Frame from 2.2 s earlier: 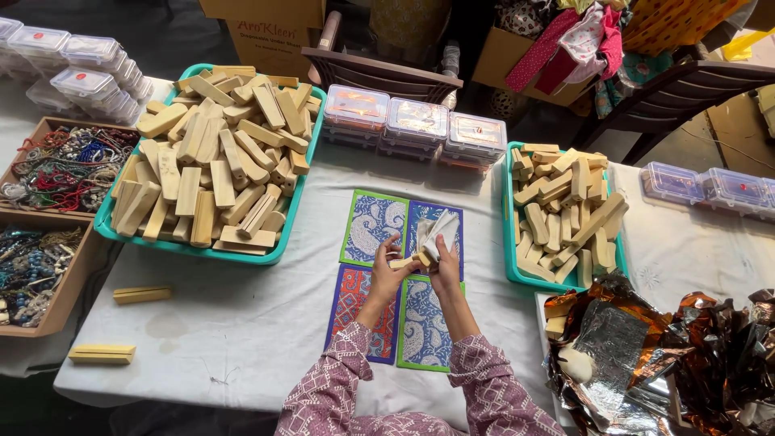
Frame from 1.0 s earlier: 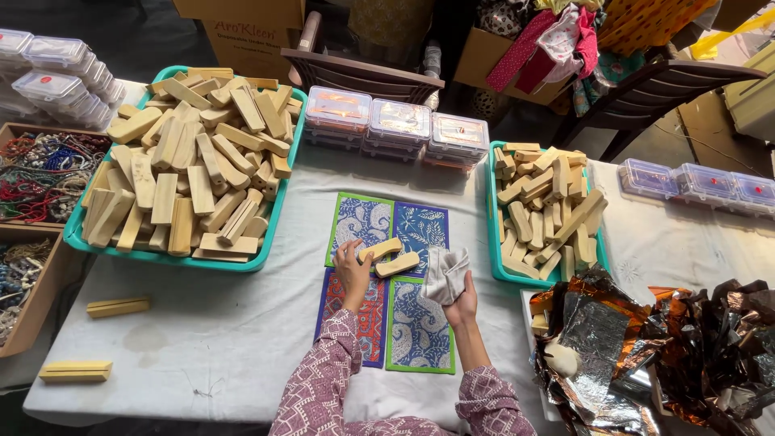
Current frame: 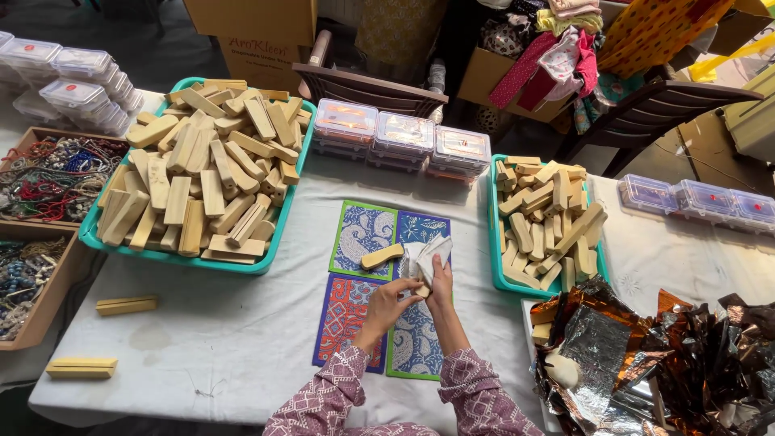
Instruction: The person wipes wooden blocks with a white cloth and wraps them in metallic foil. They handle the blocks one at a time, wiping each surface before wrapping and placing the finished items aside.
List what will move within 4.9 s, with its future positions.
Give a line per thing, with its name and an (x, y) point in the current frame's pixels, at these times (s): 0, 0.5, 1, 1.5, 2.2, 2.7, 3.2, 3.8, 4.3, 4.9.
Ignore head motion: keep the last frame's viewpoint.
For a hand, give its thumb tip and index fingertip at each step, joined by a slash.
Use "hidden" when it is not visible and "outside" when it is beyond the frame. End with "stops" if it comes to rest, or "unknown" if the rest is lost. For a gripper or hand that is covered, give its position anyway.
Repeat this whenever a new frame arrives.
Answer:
white cloth: (427, 257) (414, 266) (444, 235) (409, 256) (432, 246) (414, 262) (435, 240) (430, 252) (414, 253) (436, 256)
pale wooden block: (420, 283) (393, 262) (432, 262) (403, 274) (430, 275) (400, 255) (425, 265) (408, 266) (402, 271) (416, 262)
left hand: (422, 300)/(419, 281) (395, 279)/(385, 245) (420, 279)/(420, 267) (407, 269)/(369, 231) (427, 287)/(416, 249) (397, 259)/(390, 238) (413, 277)/(411, 262) (411, 277)/(403, 260) (409, 281)/(383, 247) (406, 270)/(406, 252)
right hand: (438, 254)/(433, 249) (419, 262)/(414, 263) (450, 236)/(449, 231) (414, 252)/(407, 252) (439, 247)/(428, 246) (419, 258)/(409, 260) (444, 241)/(439, 237) (445, 247)/(437, 247) (423, 250)/(414, 246) (444, 247)/(436, 246)

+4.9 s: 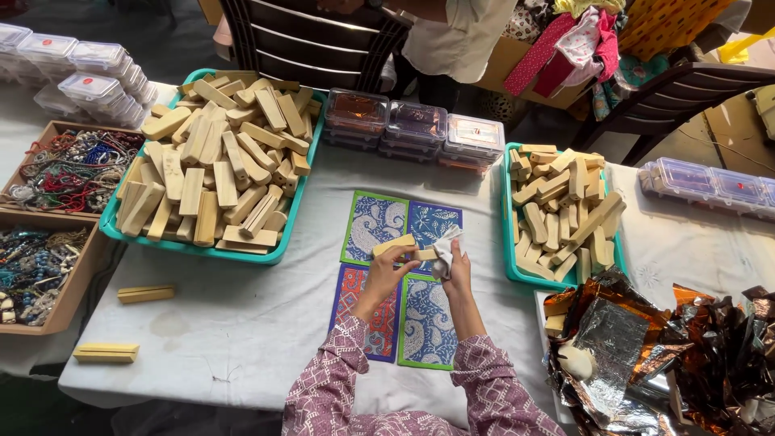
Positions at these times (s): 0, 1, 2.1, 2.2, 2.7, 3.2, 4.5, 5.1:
white cloth: (447, 248) (447, 256) (533, 253) stops
pale wooden block: (426, 254) (429, 276) (414, 263) (419, 258) (417, 257) (431, 254) (413, 261) (412, 260)
pale wooden block: (392, 245) (392, 245) (392, 245) (392, 245) (397, 247) (395, 247) (413, 265) (413, 263)
left hand: (416, 262)/(416, 245) (431, 284)/(430, 265) (398, 266)/(403, 266) (405, 265)/(410, 264) (391, 261)/(387, 243) (392, 259)/(387, 244) (398, 263)/(412, 232) (399, 269)/(405, 252)
right hand: (454, 240)/(446, 239) (458, 248)/(443, 258) (423, 264)/(438, 246) (423, 257)/(433, 243) (423, 272)/(423, 252) (426, 265)/(435, 246) (421, 269)/(418, 246) (423, 269)/(420, 251)

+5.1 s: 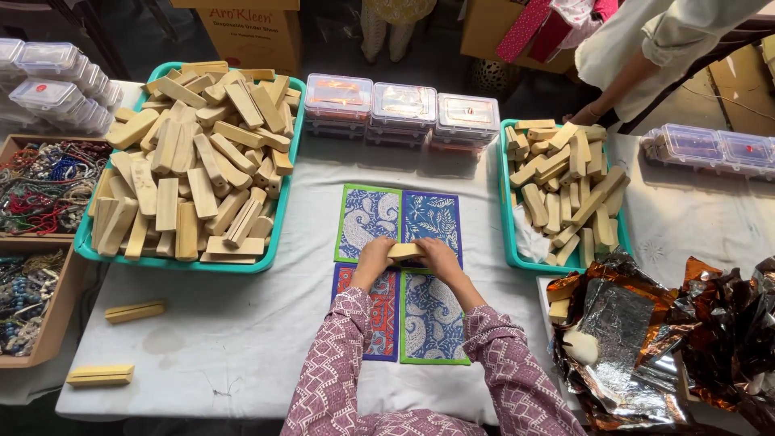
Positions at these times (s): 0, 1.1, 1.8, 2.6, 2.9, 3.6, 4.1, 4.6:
silver and copper foil sheet: (618, 316) (618, 316) (618, 316) (626, 308) (622, 300) (627, 296) (619, 306) (610, 306)
left hand: (393, 260)/(397, 242) (384, 252)/(395, 226) (389, 254)/(399, 238) (372, 252)/(369, 244) (372, 253)/(371, 245) (371, 257)/(372, 249) stops
right hand: (417, 259)/(413, 241) (419, 259)/(418, 240) (418, 261)/(421, 245) (607, 267)/(616, 277) (596, 280)/(606, 287) (616, 280)/(621, 287) (565, 293)/(579, 285) (649, 287)/(662, 269)

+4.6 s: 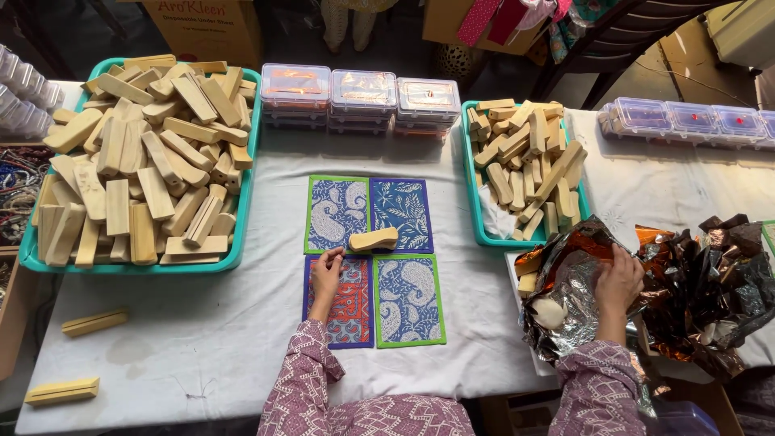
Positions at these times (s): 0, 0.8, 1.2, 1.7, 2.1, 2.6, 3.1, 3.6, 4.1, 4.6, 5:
silver and copper foil sheet: (574, 285) (579, 286) (580, 282) (578, 285) (586, 276) (589, 276) (585, 273) (548, 283) (482, 278) (513, 271) (545, 269)
round white stone: (549, 312) (549, 312) (549, 312) (549, 312) (549, 312) (545, 310) (570, 303) (529, 296) (529, 285) (585, 317) (584, 312)
left hand: (339, 255)/(342, 247) (339, 255)/(342, 248) (339, 255)/(342, 248) (339, 256)/(342, 249) (338, 256)/(342, 250) (339, 257)/(343, 250) (333, 255)/(334, 248) (472, 290)/(465, 260) (442, 273)/(440, 256) (465, 276)/(462, 267) (500, 275)/(493, 267)
right hand: (608, 263)/(619, 246) (587, 282)/(591, 276) (605, 285)/(607, 277) (622, 277)/(632, 266) (557, 270)/(566, 272) (529, 314)/(549, 295) (564, 298)/(573, 288) (523, 282)/(519, 276) (537, 277)/(543, 270) (582, 300)/(613, 301) (566, 322)/(593, 300)

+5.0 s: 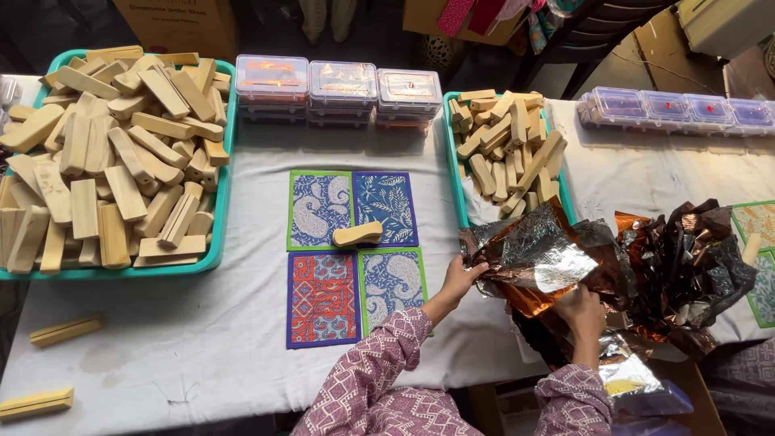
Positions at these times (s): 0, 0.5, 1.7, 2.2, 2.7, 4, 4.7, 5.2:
pale wooden block: (357, 231) (357, 231) (357, 231) (357, 231) (357, 231) (356, 256) stops
pale wooden block: (358, 239) (358, 239) (358, 239) (358, 239) (358, 239) (351, 267) stops
silver and copper foil sheet: (530, 257) (574, 276) (577, 270) (459, 248) (306, 240) (341, 236) stops
round white stone: (569, 298) (635, 315) (552, 310) (546, 305) (541, 316) stops
left hand: (486, 264)/(480, 256) (532, 282)/(517, 267) (534, 274)/(520, 275) (401, 226)/(391, 222) (278, 269)/(254, 281) (343, 273)/(350, 249) (345, 280)/(335, 242) (346, 276)/(344, 252)
right hand: (551, 308)/(577, 286) (617, 302)/(655, 314) (538, 311)/(552, 291) (539, 311)/(556, 296) (397, 246)/(397, 219) (365, 271)/(362, 252) stops

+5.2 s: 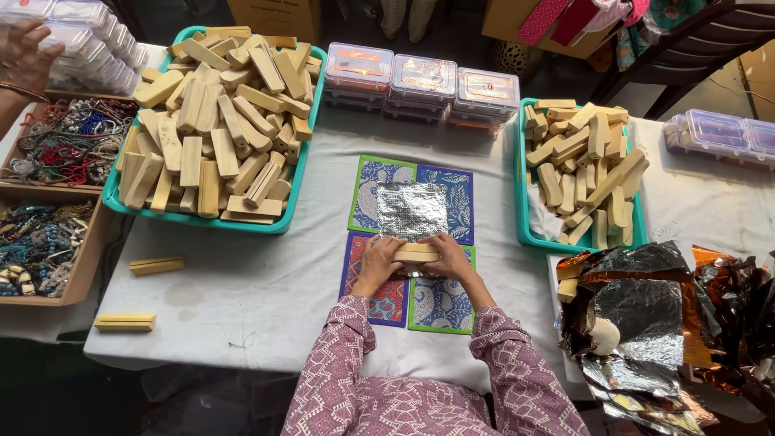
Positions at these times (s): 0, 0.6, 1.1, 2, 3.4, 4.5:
pale wooden block: (415, 257) (414, 254) (414, 252) (421, 256) (419, 251) (425, 244)
left hand: (403, 264)/(406, 240) (396, 266)/(387, 227) (393, 265)/(389, 229) (410, 267)/(404, 258) (408, 250)/(410, 240) (418, 255)/(418, 239)
right hand: (422, 268)/(420, 242) (427, 265)/(425, 241) (421, 265)/(422, 238) (424, 271)/(419, 238) (427, 256)/(424, 242) (433, 237)/(432, 238)

